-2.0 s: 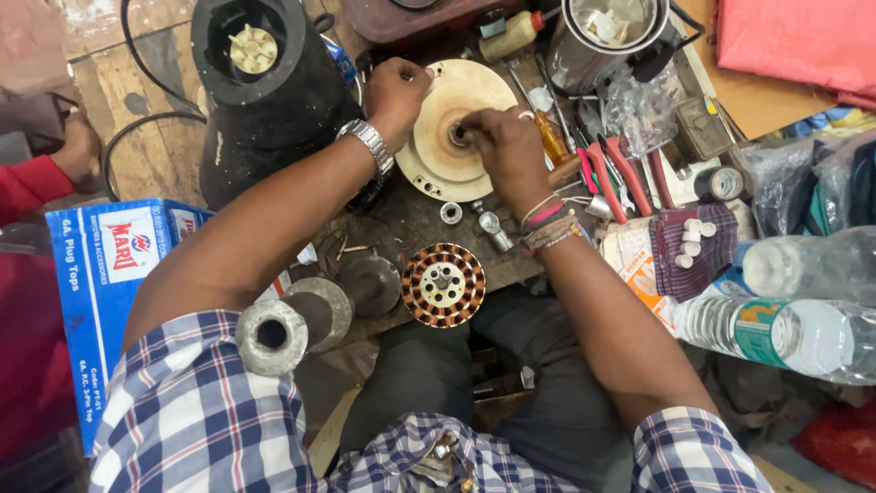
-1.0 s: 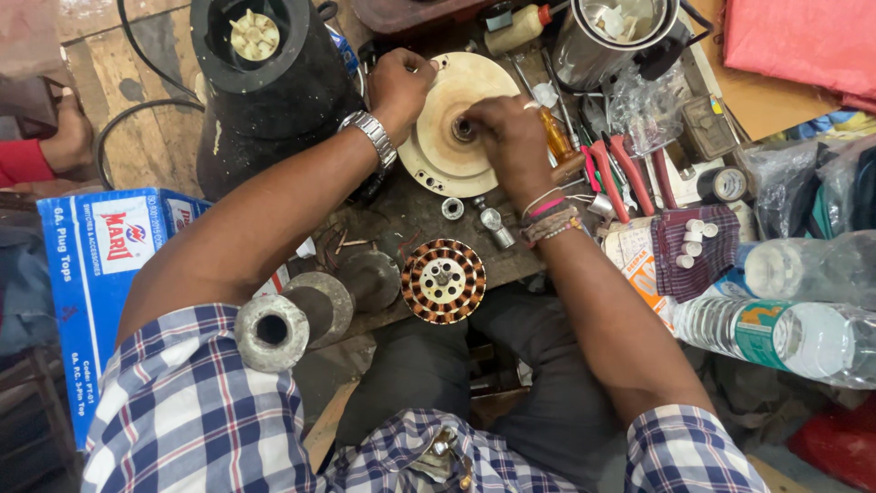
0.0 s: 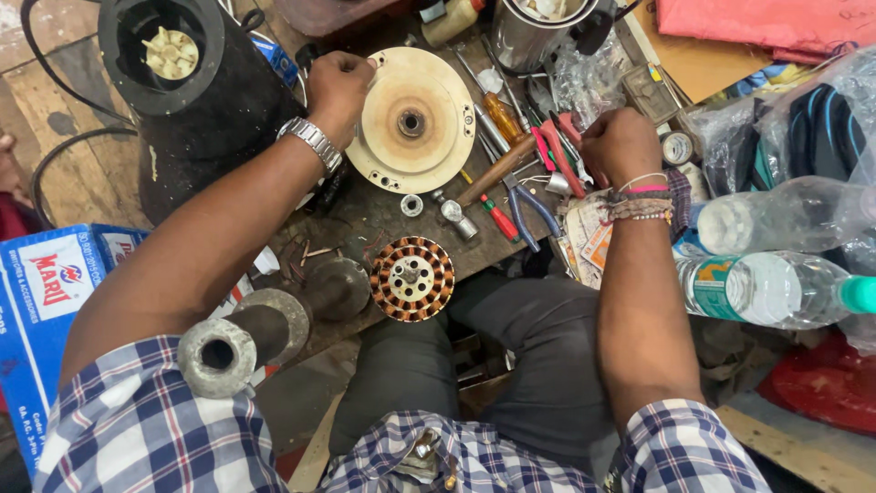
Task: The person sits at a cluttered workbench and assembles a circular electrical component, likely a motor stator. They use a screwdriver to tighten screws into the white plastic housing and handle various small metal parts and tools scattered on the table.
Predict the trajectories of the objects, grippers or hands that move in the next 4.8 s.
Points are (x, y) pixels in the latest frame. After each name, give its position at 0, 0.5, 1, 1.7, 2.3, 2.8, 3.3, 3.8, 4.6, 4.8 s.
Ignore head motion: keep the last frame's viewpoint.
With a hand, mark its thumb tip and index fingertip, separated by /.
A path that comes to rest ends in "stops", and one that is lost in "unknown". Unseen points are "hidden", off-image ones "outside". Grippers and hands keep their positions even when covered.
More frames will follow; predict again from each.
orange-handled screwdriver: (494, 105) (490, 99) (534, 75) (560, 105) (547, 106) (548, 104) (544, 101) (538, 112) (547, 114) (546, 123)
right hand: (589, 145)/(590, 142) (514, 116)/(515, 111) (541, 87)/(558, 62) (570, 105)/(600, 68) (515, 109)/(562, 47) (531, 108)/(566, 34) (521, 108)/(566, 42) (524, 117)/(553, 58) (519, 117)/(563, 46) (524, 122)/(554, 60)

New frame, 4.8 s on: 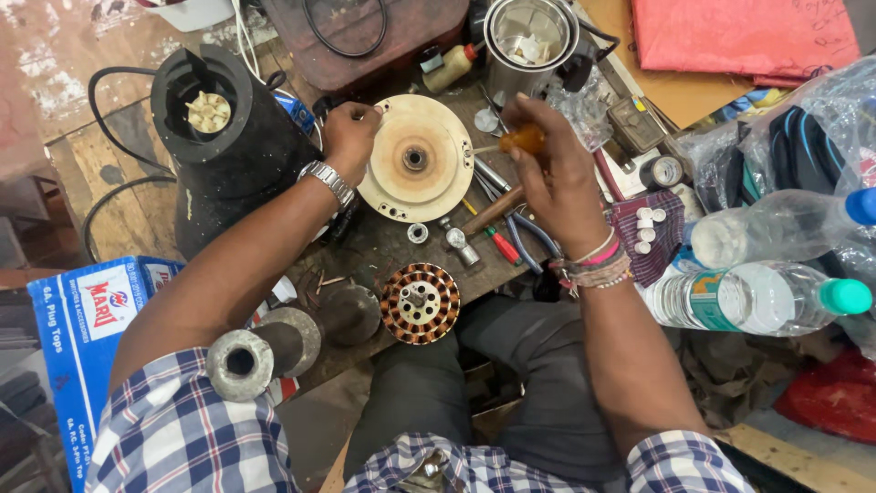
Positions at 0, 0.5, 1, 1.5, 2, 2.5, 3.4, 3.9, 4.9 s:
orange-handled screwdriver: (519, 141) (528, 135) (519, 137) (571, 136) (555, 149) (545, 140) (545, 140) (545, 140) (547, 123)
small silver cylinder with wire (capacitor): hidden hidden hidden (557, 213) (557, 213) (552, 212) (487, 212) (451, 237) (451, 237)
left hand: (379, 111)/(373, 114) (381, 112)/(375, 115) (376, 111)/(372, 114) (401, 111)/(375, 89) (364, 204)/(370, 187) (387, 216)/(386, 204) (373, 218)/(382, 199) (368, 215)/(377, 196) (369, 222)/(377, 181)
right hand: (509, 147)/(529, 92) (510, 139)/(534, 80) (506, 143)/(520, 96) (579, 133)/(605, 113) (565, 154)/(582, 142) (556, 221)/(551, 193) (492, 220)/(504, 187) (541, 162)/(552, 144) (567, 133)/(580, 110)

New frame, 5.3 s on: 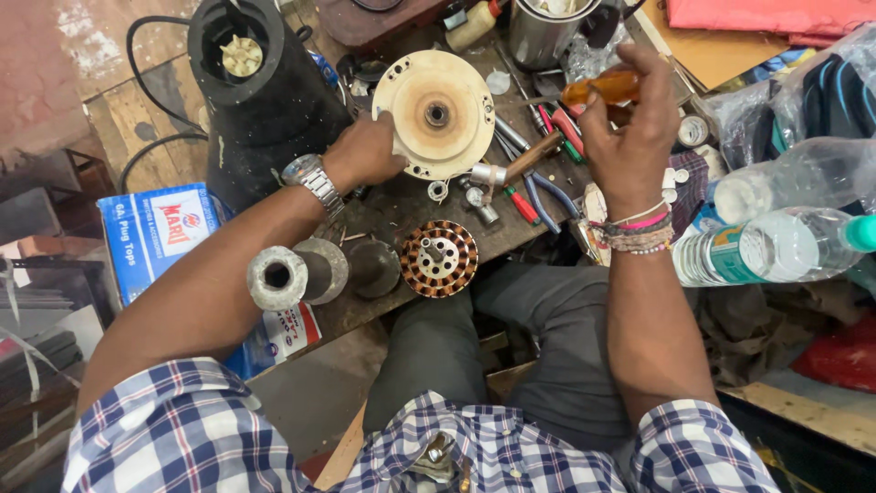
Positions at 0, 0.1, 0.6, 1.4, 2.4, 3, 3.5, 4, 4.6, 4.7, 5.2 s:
orange-handled screwdriver: (578, 93) (572, 94) (562, 93) (547, 54) (537, 72) (547, 80) (545, 76) (560, 85) (572, 88) (579, 105) (581, 104)
left hand: (402, 163)/(385, 125) (402, 161)/(387, 127) (384, 146)/(377, 86) (385, 137)/(372, 80) (385, 132)/(382, 82) (387, 133)/(381, 86) (389, 130)/(381, 85) (389, 129)/(380, 87) (387, 127)/(378, 85) (385, 125)/(376, 84) (393, 124)/(377, 76)
right hand: (596, 92)/(621, 54) (590, 94)/(616, 51) (577, 93)/(599, 51) (581, 5)/(598, 7) (571, 73)/(552, 40) (580, 41)/(598, 46) (585, 78)/(575, 45) (596, 44)/(621, 40) (616, 92)/(600, 55) (623, 111)/(610, 85) (597, 108)/(604, 95)

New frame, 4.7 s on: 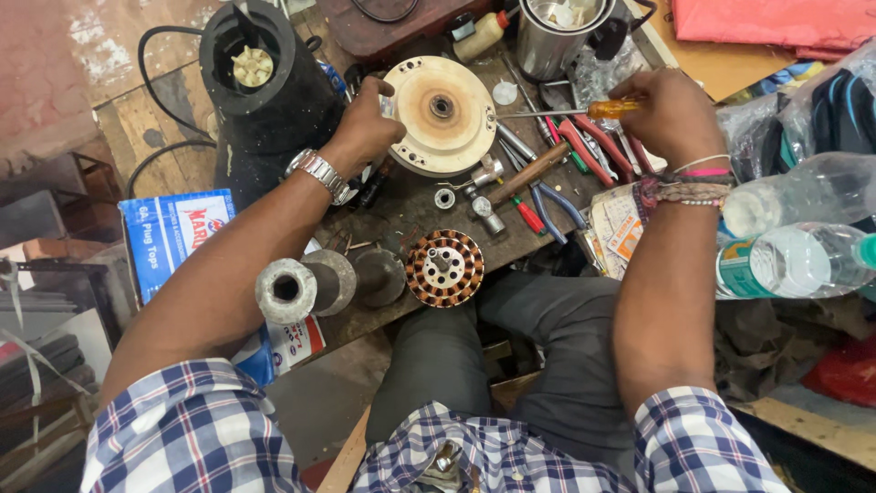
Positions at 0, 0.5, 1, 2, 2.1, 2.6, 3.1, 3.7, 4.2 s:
cream round motor housing cover: (438, 115) (439, 112) (438, 114) (444, 85) (446, 78) (430, 65) (437, 66) (429, 71) (436, 75)
left hand: (397, 129)/(389, 89) (405, 128)/(390, 81) (401, 121)/(385, 77) (387, 90)/(371, 54) (388, 90)/(374, 54) (363, 65)/(339, 20) (360, 60)/(338, 16) (356, 64)/(324, 10) (365, 66)/(334, 10)
right hand: (633, 118)/(621, 92) (607, 115)/(615, 102) (493, 119)/(492, 112) (513, 105)/(515, 70) (524, 94)/(524, 54) (519, 108)/(520, 71) (492, 162)/(509, 146) (558, 120)/(565, 114) (582, 173)/(588, 160)

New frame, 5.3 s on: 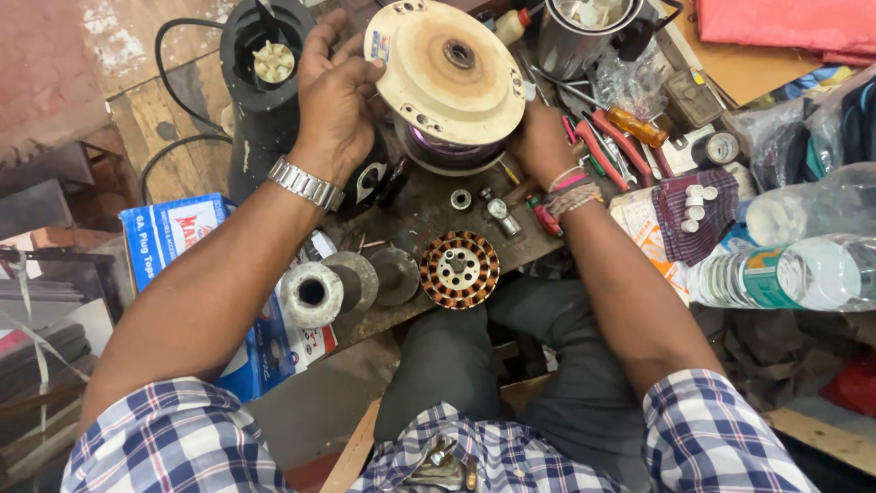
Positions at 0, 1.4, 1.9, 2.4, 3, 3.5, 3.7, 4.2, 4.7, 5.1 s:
cream round motor housing cover: (445, 71) (448, 83) (453, 85) (461, 123) (465, 112) (458, 123) stops
left hand: (375, 70)/(342, 15) (383, 75)/(349, 15) (389, 81)/(359, 24) (411, 130)/(404, 91) (407, 123)/(395, 77) (418, 135)/(411, 98) (419, 136)/(403, 98) (418, 137)/(408, 107) stops
right hand: (503, 129)/(501, 111) (513, 131)/(515, 115) (531, 82)/(519, 99) (514, 126)/(513, 117) (526, 111)/(517, 110) (513, 115)/(508, 113) (509, 116)/(505, 113) (508, 117)/(506, 112) (510, 120)/(510, 114) (509, 122)/(514, 116)

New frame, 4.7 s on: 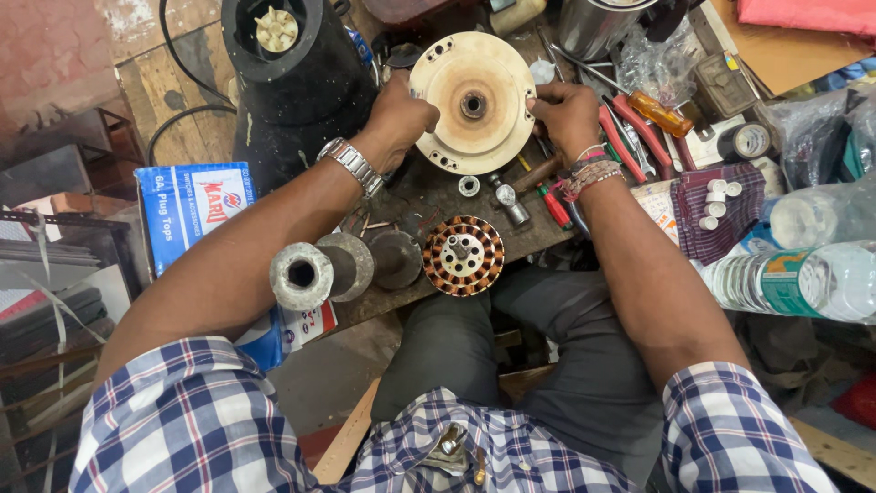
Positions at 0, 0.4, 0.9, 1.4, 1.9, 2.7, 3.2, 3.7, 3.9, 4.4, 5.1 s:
left hand: (432, 117)/(425, 83) (433, 117)/(424, 77) (428, 120)/(421, 88) (415, 115)/(415, 96) (412, 115)/(418, 84) (440, 149)/(418, 66) (450, 122)/(424, 87) (439, 124)/(426, 91) (440, 125)/(425, 86) (439, 131)/(419, 87) (446, 133)/(406, 72)
right hand: (528, 102)/(528, 95) (527, 104)/(533, 97) (519, 136)/(520, 101) (521, 132)/(522, 103) (518, 137)/(520, 99) (514, 128)/(526, 84) (493, 113)/(507, 76) (536, 103)/(529, 105) (530, 107)/(525, 106) (544, 108)/(545, 96) (653, 121)/(656, 107)

